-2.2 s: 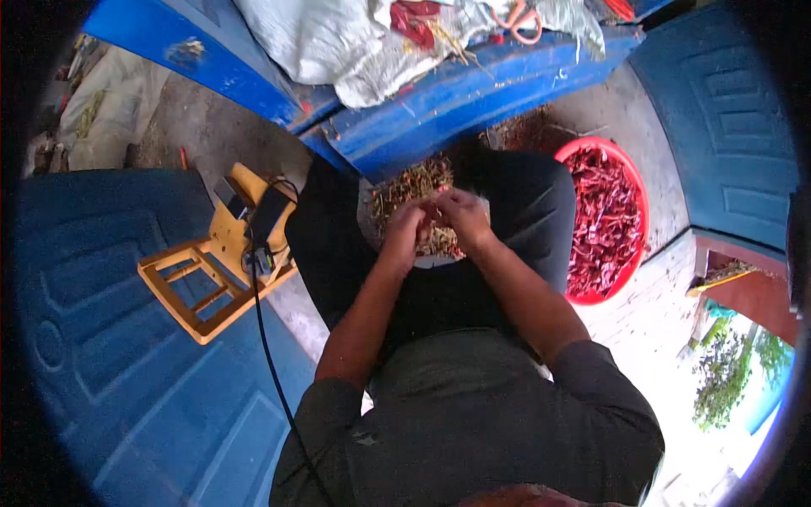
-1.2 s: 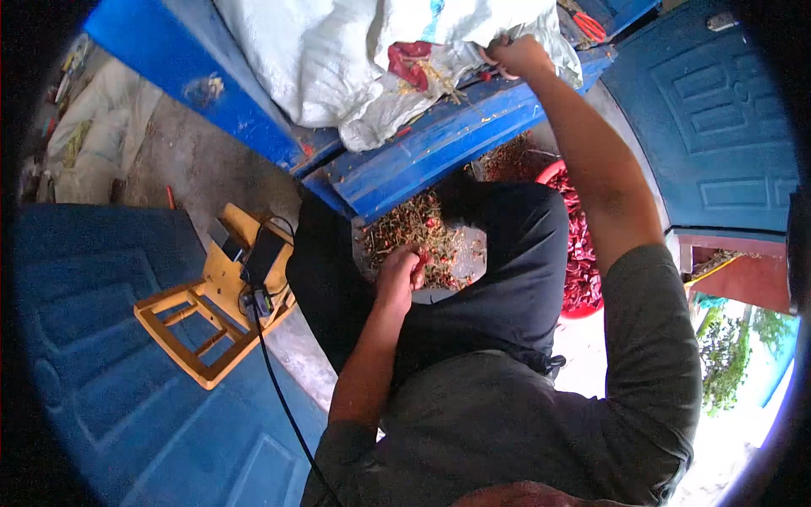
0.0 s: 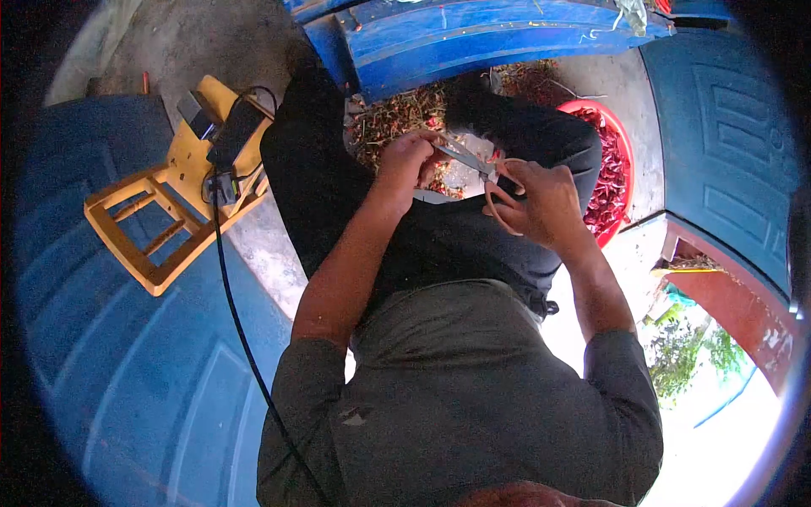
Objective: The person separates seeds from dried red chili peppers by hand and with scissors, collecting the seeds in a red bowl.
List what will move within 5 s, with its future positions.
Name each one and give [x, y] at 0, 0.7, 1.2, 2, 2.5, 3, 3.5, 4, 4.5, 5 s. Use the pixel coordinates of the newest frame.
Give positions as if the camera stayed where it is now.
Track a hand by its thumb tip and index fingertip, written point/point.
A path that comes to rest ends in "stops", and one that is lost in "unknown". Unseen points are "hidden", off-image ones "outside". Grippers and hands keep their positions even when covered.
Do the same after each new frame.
pink-handled scissors: [489, 175] [490, 170] [493, 178] [490, 158] [506, 162] outside outside stops
left hand: [431, 146]/[442, 141] [427, 151]/[439, 145] [429, 145]/[442, 144] [428, 151]/[440, 150] [430, 151]/[447, 153] [426, 155]/[440, 149] [429, 143]/[442, 147] [430, 152]/[441, 155] [438, 151]/[448, 147] [443, 155]/[454, 160]
right hand: [495, 207]/[507, 165] [504, 195]/[508, 165] [499, 201]/[501, 185] [500, 172]/[507, 147] [513, 167]/[515, 158] outside [445, 175]/[444, 142] [445, 173]/[441, 153] [460, 159]/[460, 148] [645, 138]/[649, 133]

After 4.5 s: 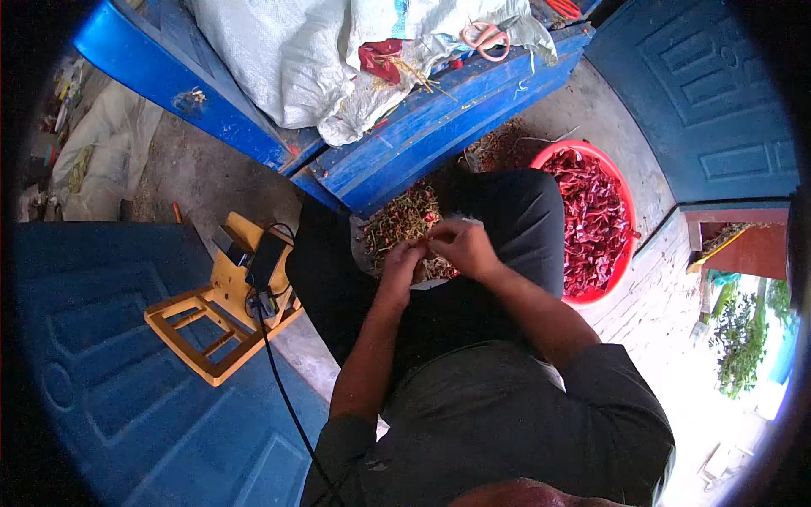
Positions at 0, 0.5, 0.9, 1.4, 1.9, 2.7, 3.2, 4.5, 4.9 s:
thin dry chili stem: hidden hidden [382, 60] [391, 71] [441, 199] [430, 229] [431, 217] hidden hidden
left hand: [417, 247]/[425, 242] [418, 250]/[427, 251] [397, 256]/[404, 253] [399, 253]/[406, 251] [411, 257]/[419, 255] [415, 256]/[420, 254] [414, 255]/[419, 254] [417, 251]/[424, 251] [404, 253]/[411, 252]
right hand: [433, 249]/[432, 240] [588, 160]/[592, 153] [383, 71]/[390, 58] [398, 75]/[398, 74] [451, 221]/[443, 220] [450, 230]/[440, 231] [449, 222]/[444, 228] [485, 124]/[486, 109] [366, 78]/[372, 60]

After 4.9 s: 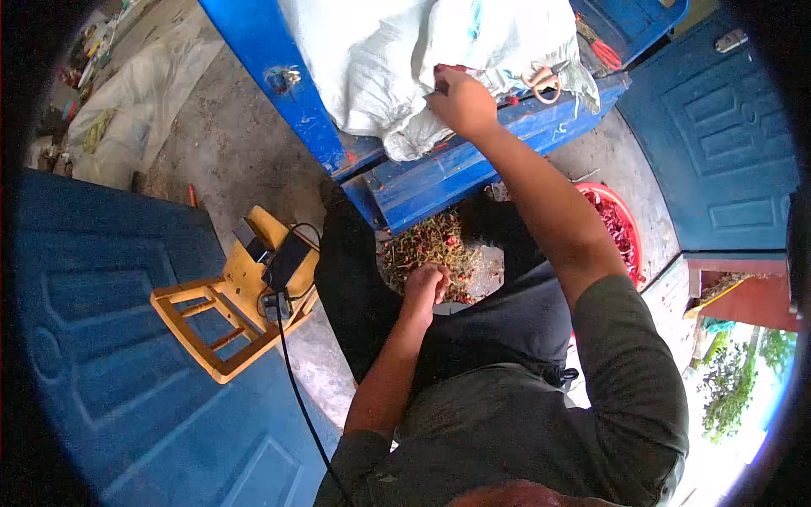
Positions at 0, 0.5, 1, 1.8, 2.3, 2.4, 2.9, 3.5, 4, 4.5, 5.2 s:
broad dried red chili: [442, 84] [490, 107] [504, 162] [446, 287] [448, 280] [444, 275] [446, 272] [459, 258] [470, 251] [454, 260] [466, 249]
left hand: [440, 275]/[446, 275] [447, 275]/[452, 277] [446, 278]/[453, 282] [440, 270]/[450, 272] [445, 269]/[452, 269] [434, 271]/[442, 269] [437, 269]/[444, 266] [451, 265]/[457, 262] [462, 256]/[467, 253] [448, 261]/[454, 259] [454, 255]/[455, 249]
right hand: [434, 99]/[441, 83] [489, 120]/[488, 99] [503, 169]/[489, 156] [456, 306]/[451, 290] [450, 276]/[451, 265] [448, 275]/[448, 264] [456, 270]/[455, 266] [469, 246]/[463, 252] [481, 237]/[477, 241] [461, 254]/[458, 255] [480, 231]/[478, 240]

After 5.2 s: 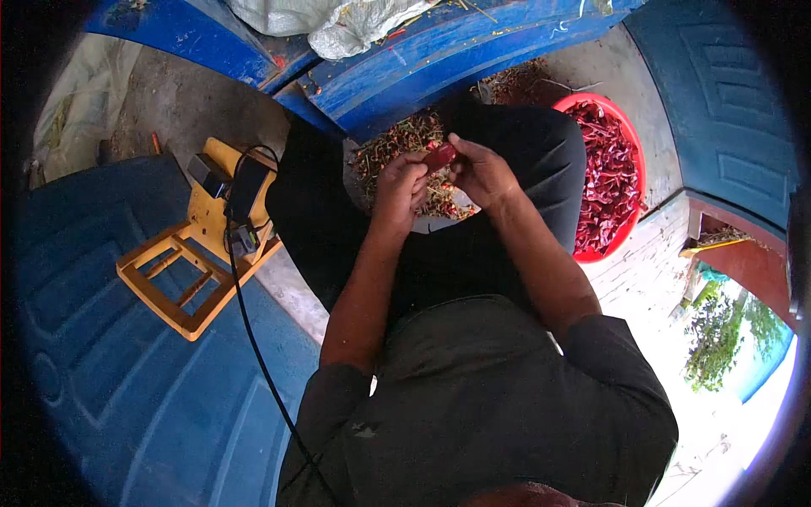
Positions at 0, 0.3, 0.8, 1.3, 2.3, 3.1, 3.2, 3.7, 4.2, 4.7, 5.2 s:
pink-handled scissors: outside outside outside outside [482, 183] [480, 180] [480, 180] [485, 185] [483, 185] [483, 179] [567, 26]
broad dried red chili: [438, 158] [421, 161] [412, 168] [411, 164] [420, 168] [419, 169] [419, 169] [424, 166] stops
left hand: [422, 166]/[425, 159] [406, 170]/[408, 162] [402, 176]/[403, 169] [400, 171]/[400, 168] [405, 176]/[407, 169] [406, 175]/[407, 169] [406, 176]/[408, 170] [410, 173]/[411, 166] [412, 176]/[413, 170] stops
right hand: [456, 136]/[454, 147] [460, 131]/[468, 136] [509, 75]/[500, 81] outside [483, 221]/[479, 186] [478, 190]/[478, 188] [479, 191]/[482, 189] [482, 198]/[493, 192] [477, 212]/[484, 195] [476, 192]/[490, 191] [554, 32]/[556, 38]

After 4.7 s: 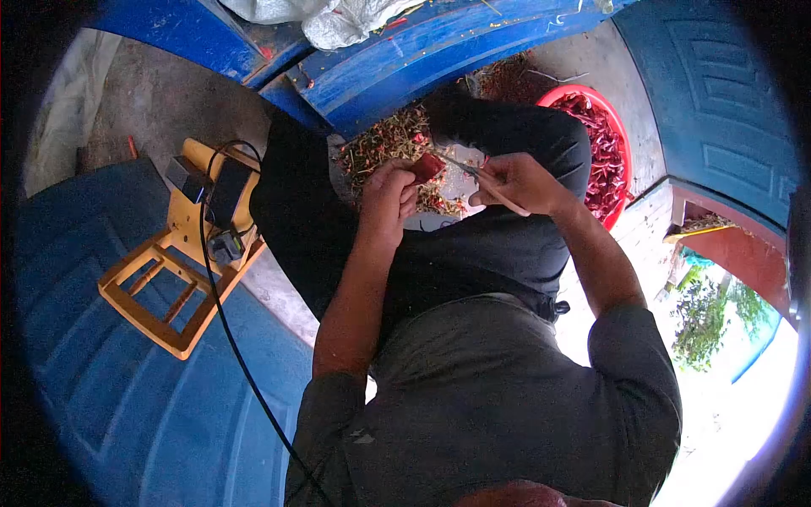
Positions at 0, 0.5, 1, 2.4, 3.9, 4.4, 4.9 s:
pink-handled scissors: [483, 177] [571, 24] outside stops
slender pointed dried red chili: hidden hidden hidden hidden hidden outside [583, 18]
white woven sack: [323, 16] [323, 16] [323, 16] outside hidden hidden hidden
left hand: [410, 173]/[412, 166] [410, 175]/[414, 169] [406, 177]/[412, 171] [408, 179]/[410, 174] [408, 187]/[412, 183] [414, 187]/[419, 183] [415, 191]/[420, 185]
right hand: [476, 191]/[489, 189] [561, 28]/[560, 34] [451, 152]/[448, 112] unknown

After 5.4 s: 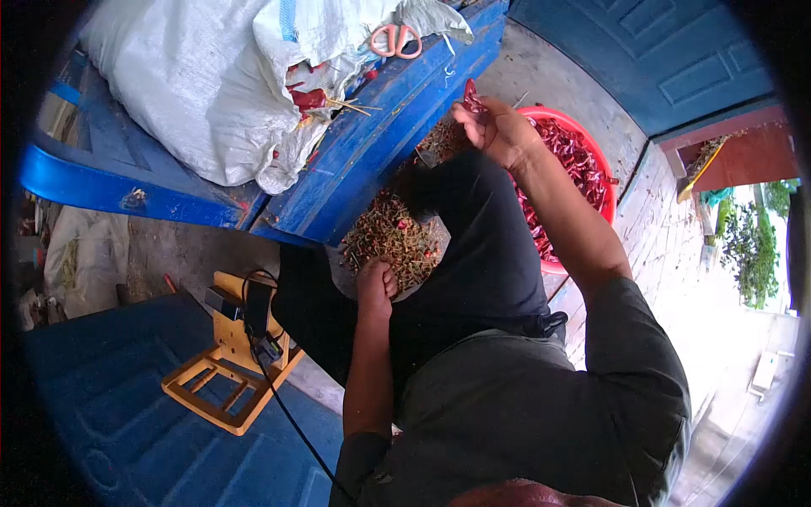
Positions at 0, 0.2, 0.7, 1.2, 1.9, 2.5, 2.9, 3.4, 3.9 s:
slender pointed dried red chili: [473, 100] [503, 111] [537, 166] [496, 139] [521, 138] [518, 164] [507, 176] [509, 179] hidden
right hand: [480, 97]/[462, 102] [510, 112]/[498, 114] [549, 155]/[540, 164] [507, 147]/[501, 133] [519, 151]/[522, 139] [515, 171]/[521, 159] [507, 186]/[510, 178] [506, 191]/[522, 185] [524, 181]/[537, 177]

